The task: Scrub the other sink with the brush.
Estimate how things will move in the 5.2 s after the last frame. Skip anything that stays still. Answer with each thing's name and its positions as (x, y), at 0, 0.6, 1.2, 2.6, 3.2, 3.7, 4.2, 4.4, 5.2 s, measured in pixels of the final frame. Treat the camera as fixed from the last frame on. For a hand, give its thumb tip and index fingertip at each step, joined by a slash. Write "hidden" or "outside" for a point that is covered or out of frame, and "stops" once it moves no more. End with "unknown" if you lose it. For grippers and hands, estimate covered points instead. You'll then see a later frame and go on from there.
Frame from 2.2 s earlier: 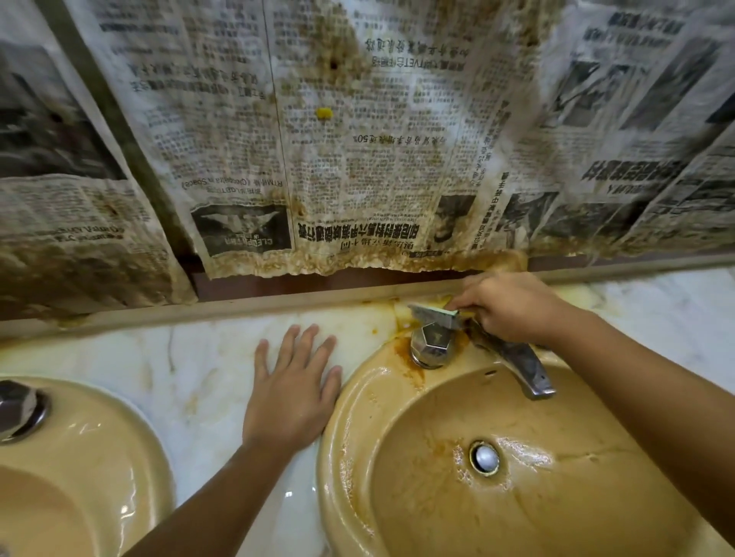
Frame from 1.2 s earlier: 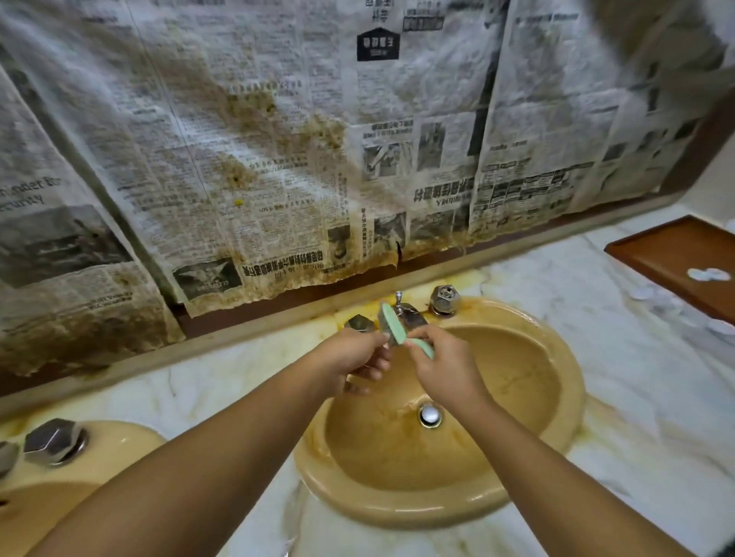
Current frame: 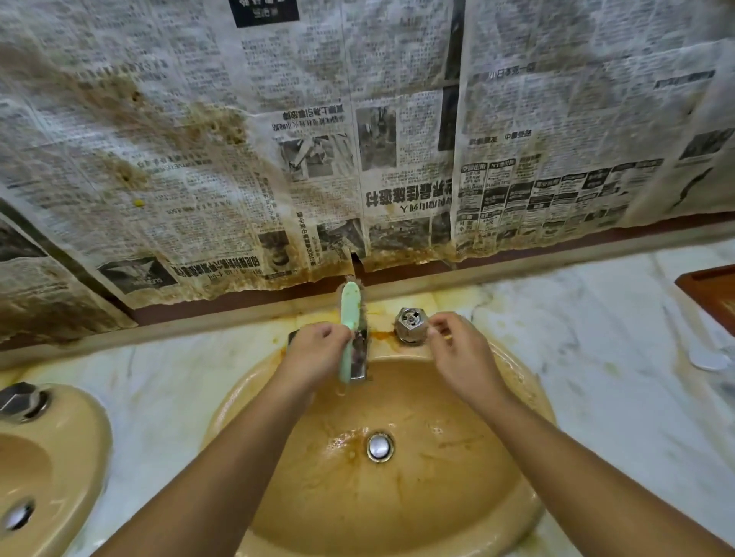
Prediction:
small green scrub brush: (350, 315) (361, 331) (329, 337) (337, 330) (338, 355) (356, 354) (339, 332) (341, 328) (348, 315)
left hand: (347, 327)/(356, 344) (353, 323)/(351, 331) (324, 330)/(322, 331) (328, 344)/(331, 346) (333, 366)/(340, 356) (349, 350)/(351, 346) (332, 339)/(329, 341) (337, 324)/(329, 329) (337, 319)/(346, 322)
right hand: (433, 329)/(428, 320) (426, 308)/(405, 299) stops

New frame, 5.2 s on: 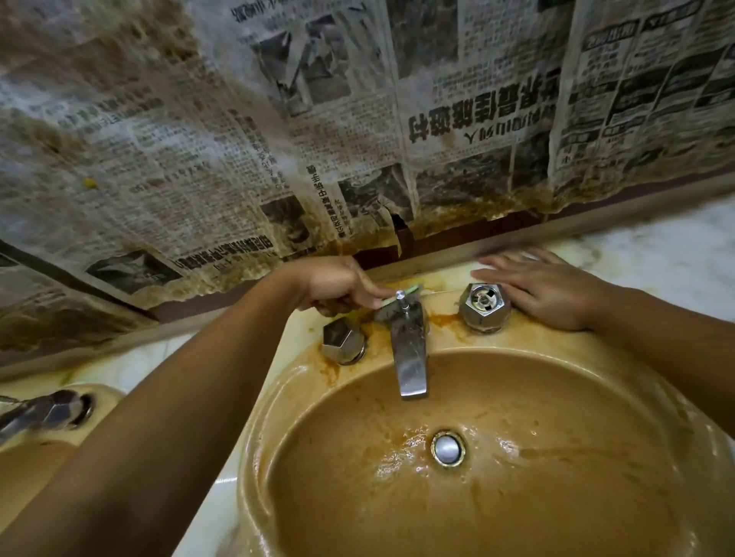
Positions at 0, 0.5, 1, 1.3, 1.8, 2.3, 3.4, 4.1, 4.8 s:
small green scrub brush: (396, 299) (399, 337) (407, 318) (415, 309) (418, 312) (430, 315) (431, 344) (424, 392) (407, 326)
left hand: (381, 305)/(393, 307) (383, 347)/(402, 350) (391, 322)/(404, 307) (409, 336)/(403, 284) (411, 371)/(409, 325) (311, 319)/(318, 315) (319, 331)/(327, 312) stops
right hand: (500, 281)/(471, 269) (500, 280)/(471, 269) (503, 286)/(485, 271) (519, 300)/(502, 287) (418, 330)/(400, 321) (444, 334)/(439, 313) (443, 363)/(430, 344) (427, 420)/(436, 382) (424, 328)/(429, 343)

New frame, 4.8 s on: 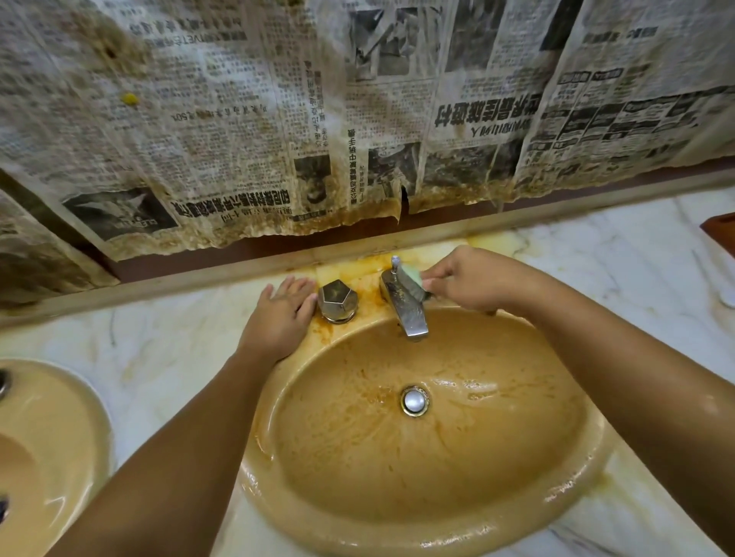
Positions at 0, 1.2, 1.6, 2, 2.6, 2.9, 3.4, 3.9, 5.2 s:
small green scrub brush: (410, 281) (417, 315) (447, 299) (520, 286) (500, 291) (443, 289) (445, 288) (440, 272) (456, 253)
left hand: (310, 295)/(311, 277) (292, 301)/(297, 294) (425, 280)/(419, 311) (510, 289)/(519, 326) (497, 296)/(503, 299) (440, 308)/(450, 322) (442, 300)/(436, 310) (448, 296)/(447, 306) (461, 264)/(448, 246)
right hand: (427, 281)/(426, 296) (429, 329)/(428, 321) (454, 314)/(477, 325) (552, 299)/(550, 325) (525, 298)/(540, 294) (509, 273)/(490, 266) (488, 268)/(464, 254) stops

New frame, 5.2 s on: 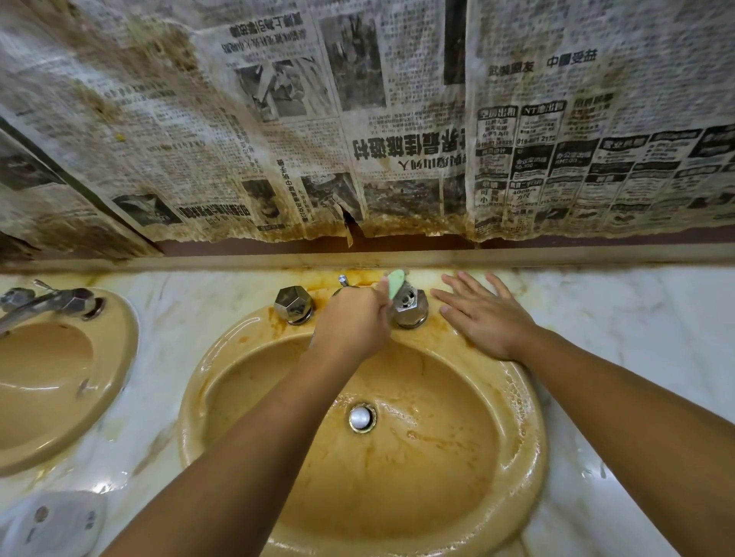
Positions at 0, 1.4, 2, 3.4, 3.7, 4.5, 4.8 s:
small green scrub brush: (394, 285) (398, 282) (395, 280) (412, 310) (424, 314) (423, 286) (416, 287)
left hand: (390, 297)/(393, 275) (395, 277)/(377, 292) (384, 287)/(383, 304) (406, 337)/(398, 298) (405, 358)/(415, 311) (412, 305)/(411, 275) (410, 310)/(405, 268)
right hand: (445, 305)/(433, 287) (441, 300)/(430, 284) (440, 295)/(431, 277) (445, 297)/(434, 278) (453, 290)/(436, 278) stops

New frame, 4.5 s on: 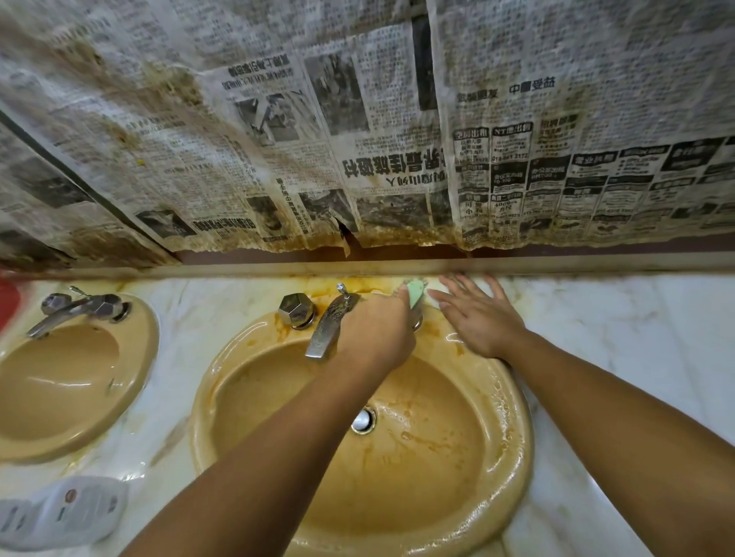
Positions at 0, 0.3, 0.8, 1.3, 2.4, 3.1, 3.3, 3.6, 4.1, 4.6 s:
small green scrub brush: (413, 294) (406, 295) (415, 304) (417, 305) (418, 306) (392, 360) (375, 362) (353, 395) (313, 422) (332, 401)
left hand: (403, 312)/(403, 283) (399, 317)/(395, 277) (421, 344)/(416, 298) (325, 281)/(338, 274) (297, 283)/(315, 279) (280, 308)/(289, 298) (262, 321)/(268, 306) (260, 378)/(272, 377) (313, 388)/(322, 400) (332, 382)/(340, 379)
right hand: (444, 297)/(431, 286) (445, 303)/(434, 290) (416, 305)/(401, 305) (431, 314)/(420, 311) (435, 318)/(416, 317) (402, 376)/(395, 369) (385, 379)/(379, 382) (358, 407)/(347, 416) (345, 383)/(353, 378) (378, 314)/(390, 300)

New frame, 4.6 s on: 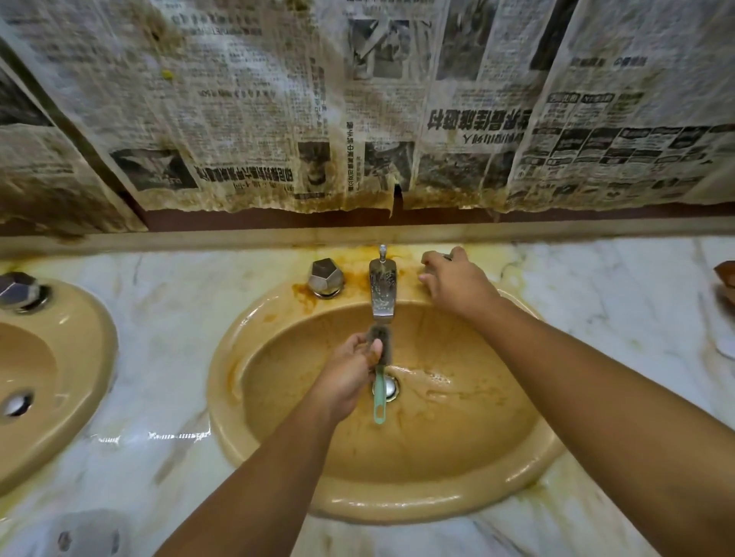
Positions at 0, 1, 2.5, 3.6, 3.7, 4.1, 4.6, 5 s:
left hand: (379, 346)/(383, 343) (384, 346)/(389, 343) (374, 344)/(377, 331) (376, 349)/(378, 327) (375, 351)/(369, 325) (379, 342)/(378, 341) (374, 341)/(375, 339) (373, 344)/(373, 327)
right hand: (423, 274)/(427, 262) (423, 262)/(444, 256) (382, 343)/(368, 332) (381, 331)/(374, 324) (378, 320)/(372, 319) (381, 360)/(383, 318) (371, 368)/(380, 322) (373, 354)/(373, 329)

